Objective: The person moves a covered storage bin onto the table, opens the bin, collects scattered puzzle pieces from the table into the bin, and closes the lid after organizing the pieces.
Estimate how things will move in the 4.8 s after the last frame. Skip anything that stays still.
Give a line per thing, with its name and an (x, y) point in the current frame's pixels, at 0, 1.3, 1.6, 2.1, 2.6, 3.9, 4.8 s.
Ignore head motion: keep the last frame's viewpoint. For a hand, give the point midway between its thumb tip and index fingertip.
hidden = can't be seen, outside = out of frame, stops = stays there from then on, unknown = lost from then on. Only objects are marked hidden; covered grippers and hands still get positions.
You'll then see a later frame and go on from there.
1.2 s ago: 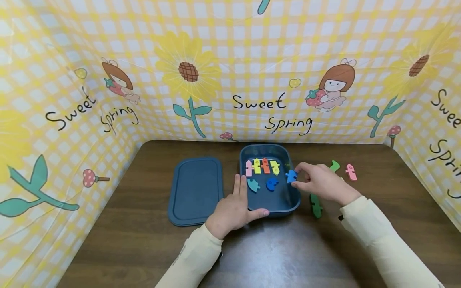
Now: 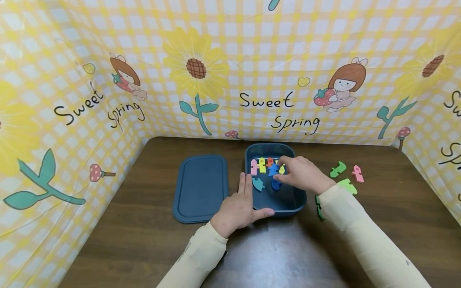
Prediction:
small blue puzzle piece: (274, 170) (267, 178) stops
long dark green puzzle piece: (319, 209) (319, 209) (319, 209) (322, 205) (321, 205) (322, 198) (312, 189)
right hand: (268, 172) (313, 188) (315, 197) (313, 203) (311, 204) (312, 198) (303, 190)

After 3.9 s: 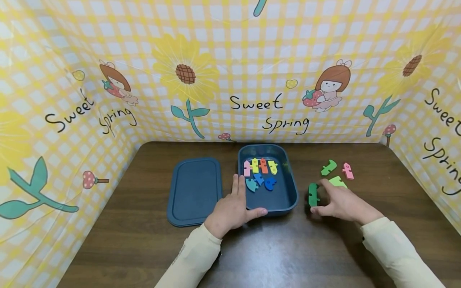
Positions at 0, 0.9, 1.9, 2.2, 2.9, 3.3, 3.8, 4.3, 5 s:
long dark green puzzle piece: (313, 196) (303, 188) (287, 184) (285, 186) (284, 189) (284, 189) (276, 197) stops
right hand: (304, 196) (294, 189) (279, 184) (278, 186) (278, 188) (277, 188) (278, 187) (296, 175) (326, 176)

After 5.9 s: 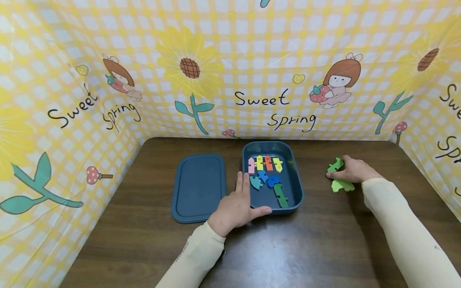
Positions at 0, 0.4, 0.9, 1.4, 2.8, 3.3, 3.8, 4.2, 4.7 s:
curved grass-green puzzle piece: (336, 166) (335, 166) (329, 163) (317, 162) (281, 179) (268, 186) (261, 190) (261, 193) (263, 197)
right hand: (325, 167) (324, 168) (318, 165) (306, 163) (271, 180) (258, 186) (251, 190) (252, 190) (273, 174)

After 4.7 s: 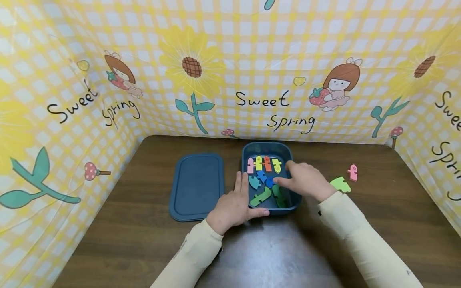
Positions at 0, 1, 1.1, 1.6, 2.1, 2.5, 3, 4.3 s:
bright pink puzzle piece: (353, 172) (354, 172) (353, 171) (354, 171) (354, 171) (355, 174) (357, 175) (307, 173)
right hand: (271, 174) (344, 166) (344, 168) (344, 169) (342, 169) (343, 174) (345, 175) (295, 172)

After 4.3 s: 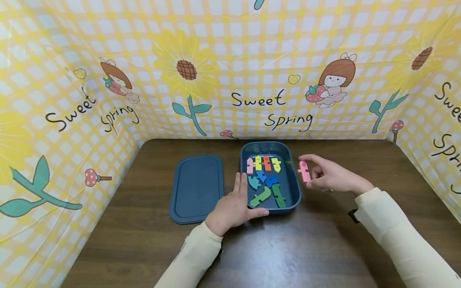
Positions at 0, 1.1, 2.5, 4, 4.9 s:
bright pink puzzle piece: (305, 171) (286, 173) (290, 172) (283, 177) (283, 177)
right hand: (294, 171) (275, 173) (280, 172) (309, 166) (334, 180)

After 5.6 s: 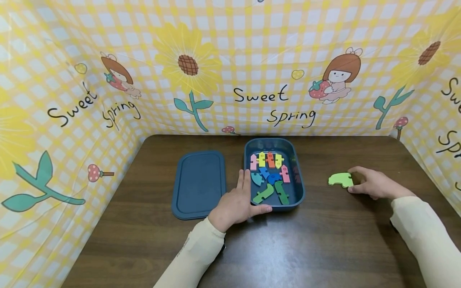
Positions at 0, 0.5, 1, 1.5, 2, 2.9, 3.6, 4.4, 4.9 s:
large lime-green puzzle piece: (341, 179) (336, 175) (334, 172) (329, 168) (324, 162) (303, 158) (283, 159) (270, 159) (269, 158)
right hand: (337, 180) (333, 173) (331, 171) (327, 167) (322, 160) (302, 158) (283, 158) (270, 158) (269, 157)

